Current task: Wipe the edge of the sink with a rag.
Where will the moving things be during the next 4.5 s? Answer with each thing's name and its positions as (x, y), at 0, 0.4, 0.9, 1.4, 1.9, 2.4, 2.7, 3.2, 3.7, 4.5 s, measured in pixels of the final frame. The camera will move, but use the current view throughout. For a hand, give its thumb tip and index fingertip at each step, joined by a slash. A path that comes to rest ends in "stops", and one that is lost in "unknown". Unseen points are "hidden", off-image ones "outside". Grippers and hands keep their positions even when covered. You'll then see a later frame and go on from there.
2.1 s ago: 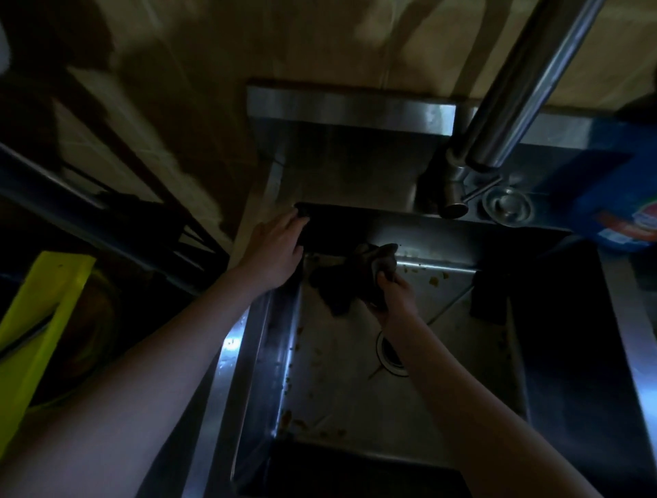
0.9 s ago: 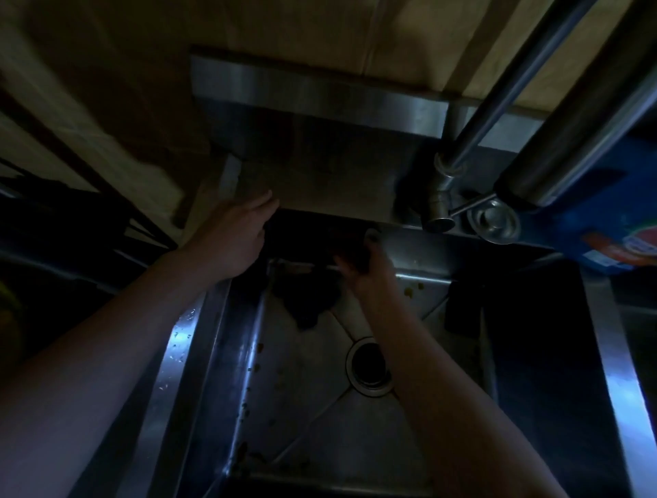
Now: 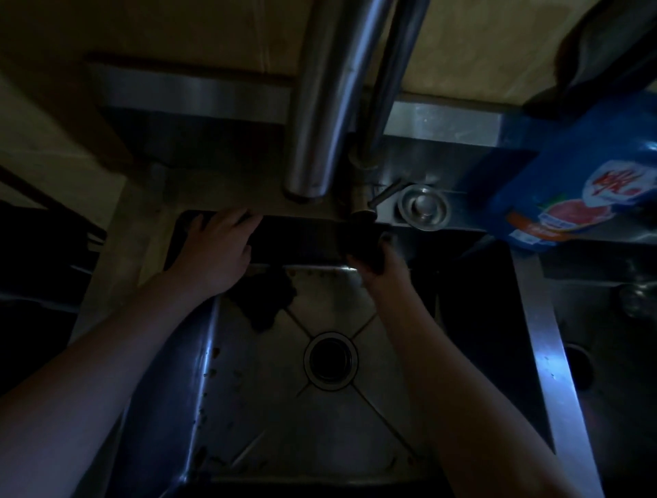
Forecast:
dark wiping rag: (369, 249) (437, 254) (275, 249) (348, 246) (262, 249) (364, 267) (345, 298) (267, 285) (361, 289) (342, 286)
left hand: (247, 244)/(259, 207) (252, 245)/(261, 207) (162, 267)/(169, 218) (159, 278)/(164, 238) (166, 285)/(170, 248) (170, 313)/(176, 275) (185, 307)/(188, 271) (188, 290)/(189, 255) (186, 292)/(187, 258) (185, 297)/(187, 262)
right hand: (380, 236)/(375, 239) (441, 246)/(440, 251) (278, 248)/(282, 241) (330, 252)/(346, 248) (264, 246)/(264, 248) (357, 273)/(361, 263) (347, 313)/(351, 294) (273, 311)/(256, 278) (371, 308)/(374, 283) (343, 302)/(341, 282)

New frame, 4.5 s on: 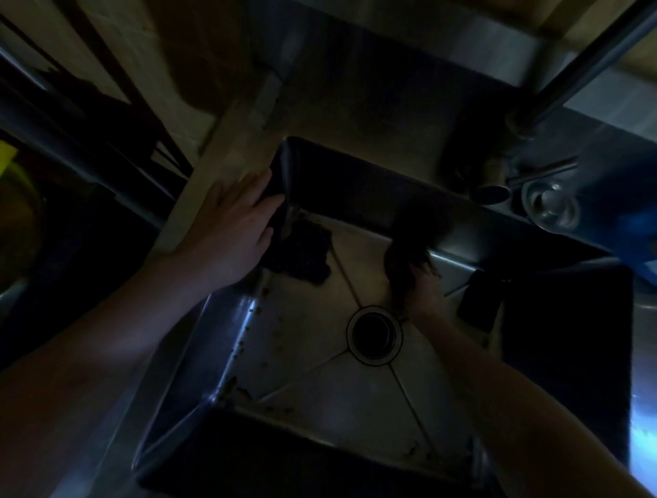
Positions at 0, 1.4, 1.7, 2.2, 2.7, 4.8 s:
dark wiping rag: (407, 265) (251, 342) (260, 334) (271, 302) (277, 276) (213, 405)
left hand: (270, 226)/(279, 190) (193, 314)/(204, 272) (171, 344)/(185, 305) (169, 384)/(178, 331) (168, 388)/(177, 337) outside/(103, 467)
right hand: (403, 282)/(405, 261) (256, 369)/(244, 343) (269, 348)/(258, 321) (274, 321)/(263, 292) (280, 295)/(275, 261) (222, 423)/(213, 393)

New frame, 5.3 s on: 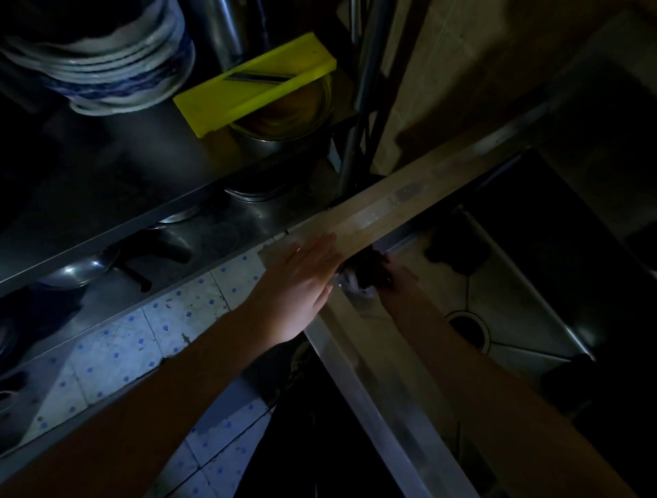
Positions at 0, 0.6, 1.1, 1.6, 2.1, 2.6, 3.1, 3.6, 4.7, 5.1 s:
dark wiping rag: (351, 281) (353, 277) (393, 354) (378, 325) (415, 395) (409, 369) (410, 376) (410, 383) (436, 392) (462, 460)
left hand: (323, 286)/(331, 254) (318, 289)/(328, 251) (347, 294)/(352, 269) (346, 325)/(357, 290) (366, 366)/(373, 332) (363, 394)/(369, 359) (408, 410)/(411, 376) (410, 396)/(411, 360) (407, 392)/(410, 360) (453, 422)/(459, 384)

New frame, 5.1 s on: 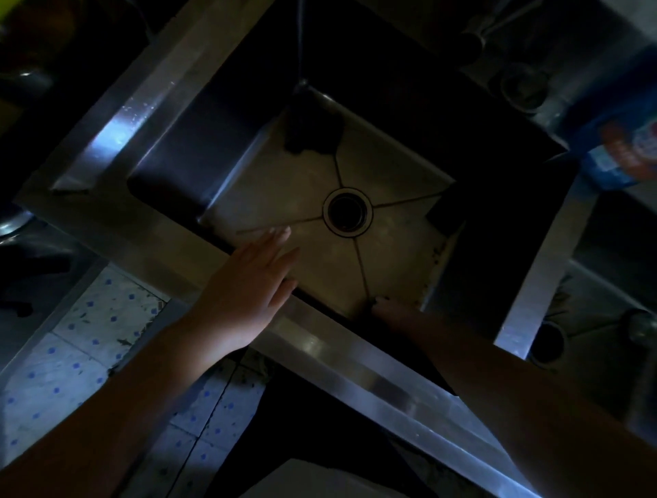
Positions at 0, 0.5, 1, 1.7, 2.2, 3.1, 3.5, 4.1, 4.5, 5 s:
dark wiping rag: (376, 315) (426, 252) (394, 301) (362, 268) (396, 224) (350, 178) (381, 162) (361, 149) (356, 151) (299, 177)
left hand: (296, 277)/(301, 244) (323, 295)/(328, 255) (335, 304)/(336, 263) (315, 233)/(321, 208) (217, 161)/(239, 136) (220, 98)/(239, 73) (222, 85)/(238, 70) (224, 81)/(232, 78) (220, 91)/(237, 71) (220, 99)/(237, 76)
right hand: (375, 313)/(375, 297) (433, 249)/(430, 236) (402, 297)/(399, 287) (358, 282)/(353, 270) (393, 229)/(394, 223) (349, 199)/(343, 182) (386, 162)/(390, 148) (357, 164)/(355, 151) (352, 161)/(349, 149) (298, 190)/(287, 174)

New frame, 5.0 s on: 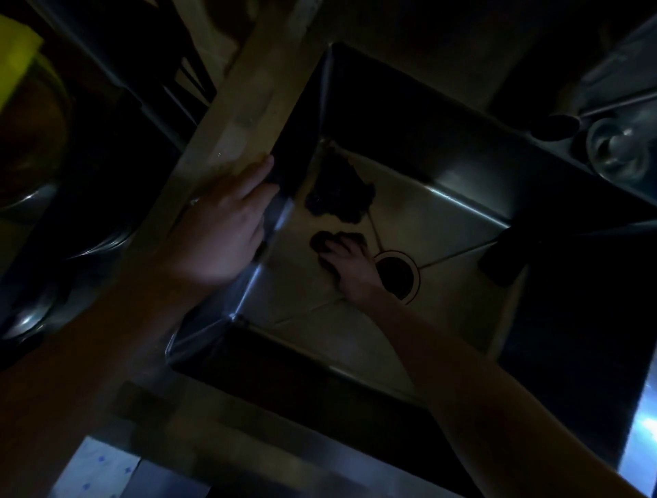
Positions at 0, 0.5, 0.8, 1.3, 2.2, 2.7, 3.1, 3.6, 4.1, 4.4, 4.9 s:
dark wiping rag: (335, 249) (294, 255) (323, 328) (438, 291) (428, 265) (322, 271) (356, 338) (415, 330) (306, 340) (269, 320) (270, 256)
left hand: (254, 220)/(270, 188) (256, 221)/(269, 194) (258, 222)/(269, 192) (274, 246)/(286, 213) (323, 327)/(339, 290) (273, 314)/(285, 271) (265, 295)/(278, 258) (251, 294)/(259, 258) (205, 298)/(218, 262) (191, 284)/(210, 252) (170, 258)/(181, 226)
right hand: (336, 266)/(320, 247) (289, 264)/(279, 250) (326, 347)/(314, 334) (436, 301)/(439, 278) (429, 275)/(425, 255) (322, 286)/(313, 276) (364, 354)/(345, 349) (419, 341)/(409, 316) (311, 352)/(301, 343) (264, 328)/(260, 306) (285, 264)/(276, 240)

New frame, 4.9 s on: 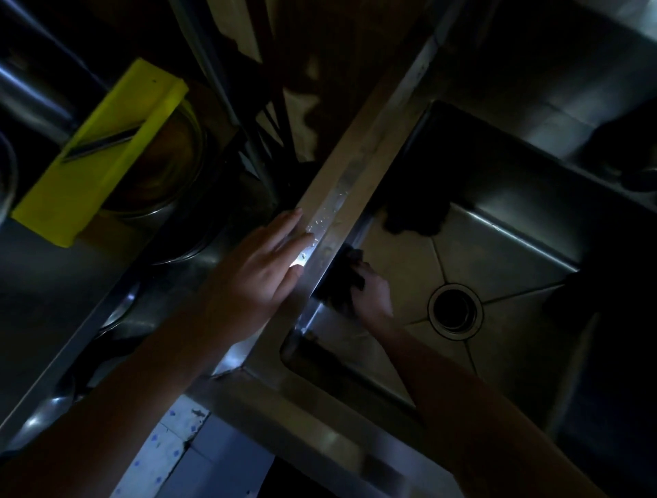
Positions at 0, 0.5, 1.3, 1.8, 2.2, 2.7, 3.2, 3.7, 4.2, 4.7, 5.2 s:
dark wiping rag: (343, 277) (370, 290) (351, 303) (330, 243) (314, 256) (377, 165) (346, 204) (423, 83) (551, 93) (470, 94) (570, 114)
left hand: (295, 267)/(305, 241) (289, 257)/(300, 227) (286, 256)/(291, 224) (274, 256)/(282, 225) (270, 264)/(276, 234) (274, 275)/(285, 237) (283, 256)/(292, 226) (301, 220)/(308, 192) (334, 199)/(346, 181) (315, 208)/(328, 188) (319, 207)/(329, 184)
right hand: (356, 286)/(348, 263) (382, 292)/(371, 268) (361, 289)/(336, 263) (343, 231)/(345, 215) (314, 286)/(315, 236) (376, 176)/(373, 136) (349, 221)/(345, 182) (418, 105)/(412, 66) (523, 138)/(530, 97) (462, 112)/(454, 76) (555, 146)/(572, 106)

